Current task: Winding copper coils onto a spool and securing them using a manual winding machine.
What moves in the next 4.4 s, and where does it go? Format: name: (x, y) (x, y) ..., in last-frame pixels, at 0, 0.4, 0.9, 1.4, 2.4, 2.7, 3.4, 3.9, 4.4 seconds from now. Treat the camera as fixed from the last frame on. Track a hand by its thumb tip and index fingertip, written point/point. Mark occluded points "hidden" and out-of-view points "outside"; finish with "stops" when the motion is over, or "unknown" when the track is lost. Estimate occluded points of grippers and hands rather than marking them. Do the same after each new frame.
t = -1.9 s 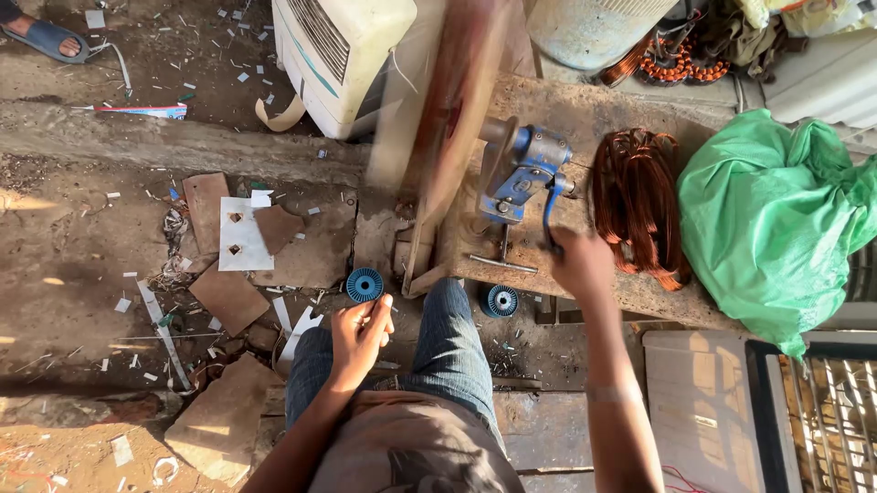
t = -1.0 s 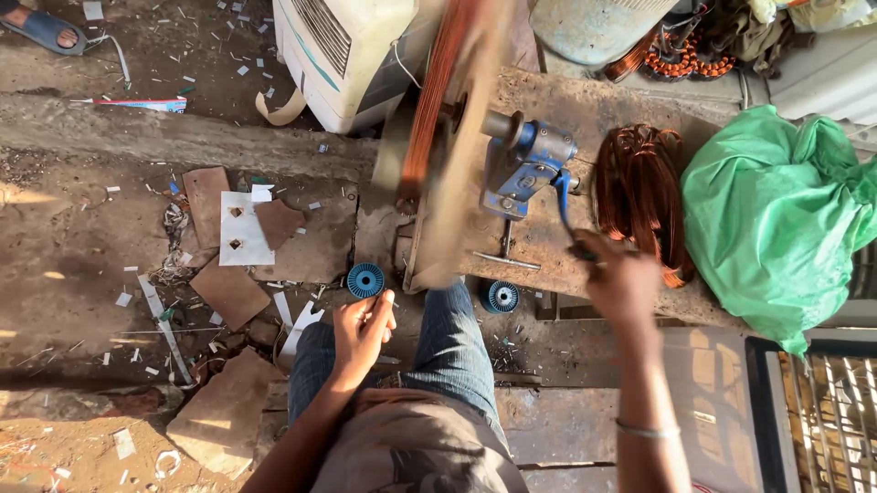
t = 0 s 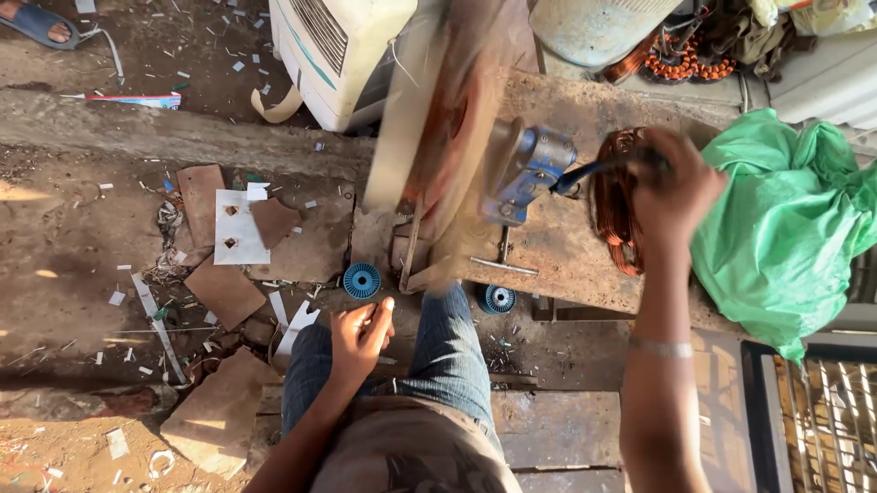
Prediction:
blue crank handle with black grip: (633, 159) (553, 220) (627, 127) (555, 204) (574, 227) stops
wooden winding arm with two spools: (459, 144) (459, 126) (464, 132) (459, 131) (472, 142) (480, 137) hidden hidden hidden
copper wire coil: (441, 123) (441, 100) (432, 108) (427, 111) (429, 129) (427, 134) hidden hidden hidden
left hand: (390, 303)/(388, 332) (384, 299)/(385, 327) (382, 279)/(377, 320) (386, 255)/(375, 291) (396, 271)/(407, 313) (381, 149)/(428, 99) (420, 92)/(437, 62) (402, 80)/(408, 75) (393, 94)/(399, 86)
right hand: (638, 155)/(648, 135) (548, 231)/(543, 215) (638, 129)/(645, 107) (552, 196)/(556, 195) (527, 139)/(526, 139) (519, 151)/(522, 141) (463, 107)/(455, 54) (445, 81)/(431, 63) (428, 84)/(423, 62)

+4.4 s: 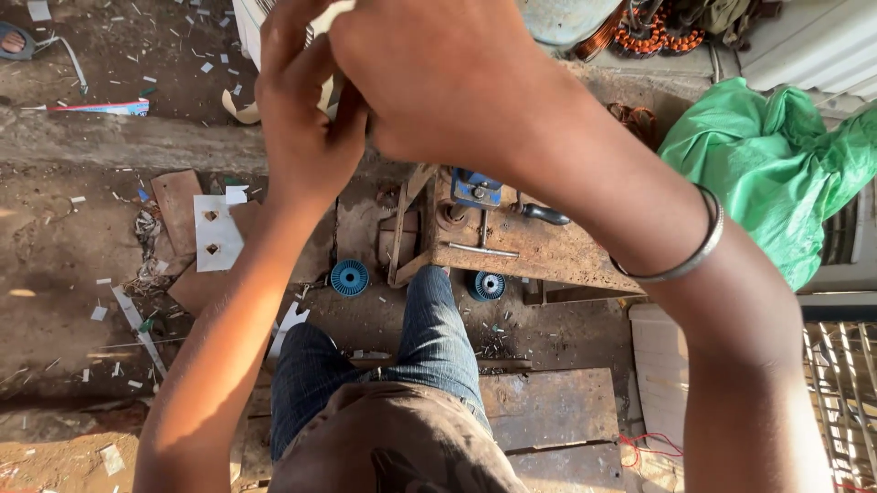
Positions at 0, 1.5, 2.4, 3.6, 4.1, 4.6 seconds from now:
copper wire coil: hidden (389, 113) (389, 113) (361, 77) (318, 89) (395, 275)
left hand: (350, 78)/(355, 69) (427, 226)/(410, 198) (356, 149)/(354, 142) outside/(380, 27) outside/(272, 4) (394, 226)/(400, 231)
right hand: (381, 64)/(373, 39) (522, 368)/(509, 352) (420, 247)/(435, 264) (377, 137)/(356, 118) (353, 154)/(335, 152) (421, 237)/(407, 248)

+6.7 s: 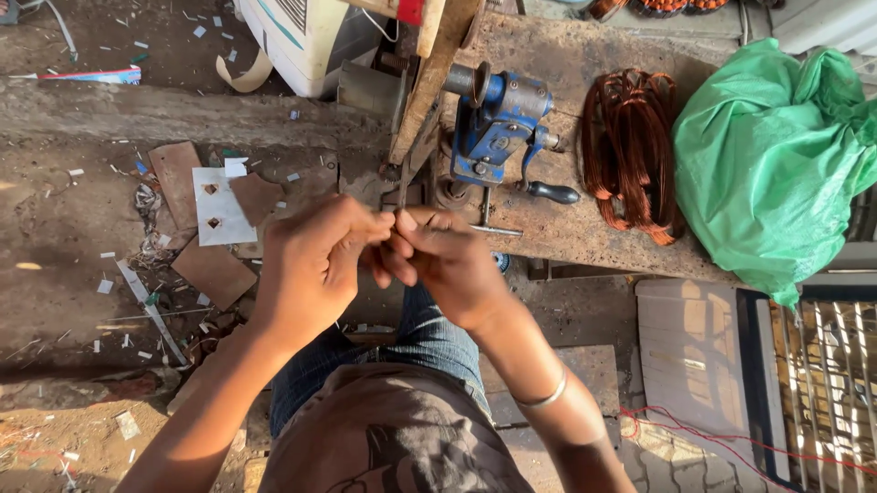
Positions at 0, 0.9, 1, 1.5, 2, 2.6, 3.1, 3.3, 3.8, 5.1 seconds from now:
blue crank handle with black grip: (547, 190) (547, 190) (547, 190) (563, 200) (582, 227) (597, 142) (579, 103) (559, 149) (579, 205) (619, 75)
wooden winding arm with two spools: (428, 75) (428, 75) (428, 75) (436, 92) (428, 109) (435, 109) (433, 107) (426, 105) (410, 115) (435, 80)
copper wire coil: (397, 244) (577, 142) (714, 106) hidden hidden hidden hidden hidden hidden hidden
copper wire coil: hidden hidden hidden hidden hidden (403, 52) (408, 63) (402, 81) (413, 104) (403, 68)
left hand: (373, 223)/(378, 226) (272, 150)/(312, 105) (300, 136)/(312, 94) (392, 41)/(402, 52) (369, 248)/(387, 270) (379, 266)/(389, 288) (372, 268)/(381, 291) (369, 263)/(377, 288) (376, 274)/(382, 298) (372, 276)/(378, 304)
right hand: (402, 217)/(402, 250) (618, 258)/(609, 272) (694, 221)/(683, 217) (517, 193)/(547, 162) (541, 192)/(544, 154) (642, 75)/(632, 91) (587, 39)/(581, 55) (546, 129)/(542, 113) (580, 215)/(590, 171) (622, 88)/(629, 66)

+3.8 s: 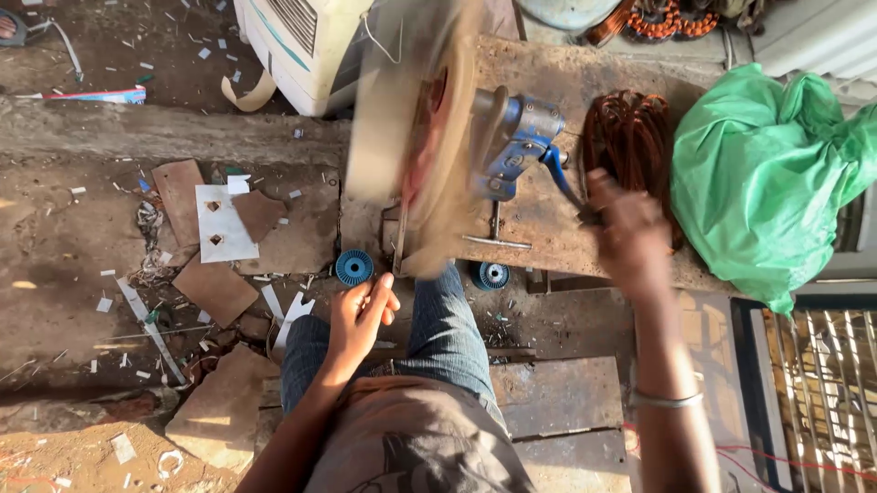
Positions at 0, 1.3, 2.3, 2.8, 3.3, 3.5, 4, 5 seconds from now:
blue crank handle with black grip: (586, 210) (623, 87) (594, 85) (581, 223) (566, 140) (544, 221) (632, 91) (589, 92)
wooden winding arm with two spools: (445, 123) (456, 97) (448, 113) (444, 113) (444, 117) (442, 118) (454, 102) (448, 109)
copper wire coil: (425, 116) (414, 83) (410, 92) (409, 92) (415, 81) (405, 95) stops
left hand: (389, 279)/(394, 303) (384, 282)/(389, 310) (384, 283)/(388, 312) stops
right hand: (585, 220)/(594, 179) (621, 100)/(628, 81) (592, 93)/(593, 82) (580, 221)/(583, 209) (549, 140)/(559, 133) (547, 213)/(546, 208) (690, 80)/(671, 69) (594, 95)/(586, 90)

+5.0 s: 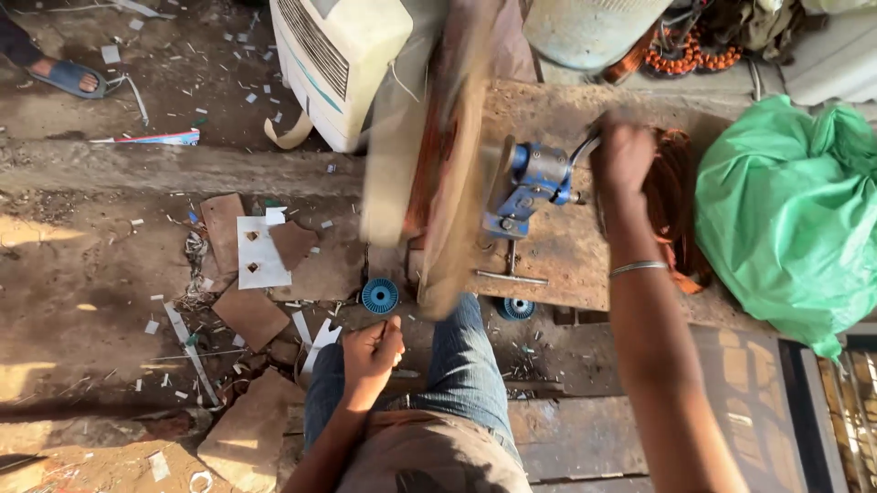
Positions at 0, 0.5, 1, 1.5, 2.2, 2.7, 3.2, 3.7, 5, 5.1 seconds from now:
blue crank handle with black grip: (600, 134) (583, 266) (578, 147) (620, 220) (573, 262) (579, 154) (631, 197) (554, 227) (637, 127) (616, 122)
copper wire coil: (430, 137) (427, 117) (421, 130) (424, 127) (425, 133) (428, 126) (433, 105) (432, 100) (426, 124) (427, 124)
left hand: (399, 321)/(399, 345) (395, 315)/(397, 338) (396, 317)/(399, 342) (398, 318)/(401, 339) (391, 318)/(395, 342) (395, 324)/(396, 350) (398, 321)/(401, 343) (395, 323)/(398, 342) (391, 291)/(381, 327) (391, 281)/(381, 315)
right hand: (609, 134)/(601, 129) (575, 251)/(587, 256) (579, 151)/(584, 132) (622, 203)/(619, 201) (576, 250)/(574, 250) (569, 168)/(567, 153) (615, 182)/(621, 178) (542, 225)/(555, 225) (629, 134)/(636, 117) (610, 130)/(612, 112)

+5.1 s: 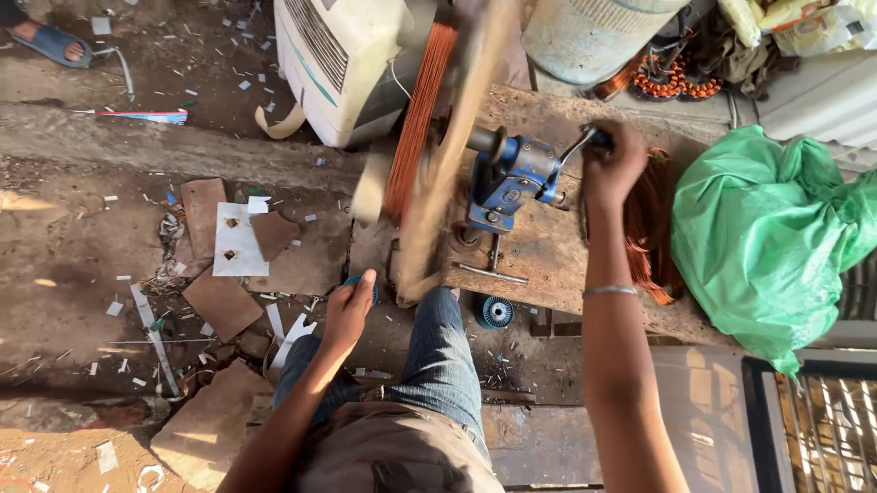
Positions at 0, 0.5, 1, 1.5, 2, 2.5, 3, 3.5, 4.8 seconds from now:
blue crank handle with black grip: (598, 136) (545, 213) (547, 232) stops
wooden winding arm with two spools: (449, 141) (452, 155) (472, 168) (464, 145) (460, 129) (457, 134) stops
copper wire coil: (418, 123) (418, 142) (420, 138) (415, 145) (414, 137) (413, 129) (413, 120) (414, 114) hidden
left hand: (369, 275)/(356, 309) (378, 245)/(372, 279) (389, 241)/(395, 287) (383, 207)/(379, 182) (435, 136)/(434, 122) (386, 93)/(399, 71) (382, 87)/(380, 85) (400, 90)/(395, 87) (434, 66)/(442, 76)
right hand: (592, 145)/(595, 128) (531, 215)/(543, 209) (454, 225)/(517, 172) (482, 184)/(484, 170) (466, 58)/(436, 20) (440, 98)/(432, 67) (427, 88)/(429, 76) (413, 93)/(404, 68) (526, 373)/(512, 375)

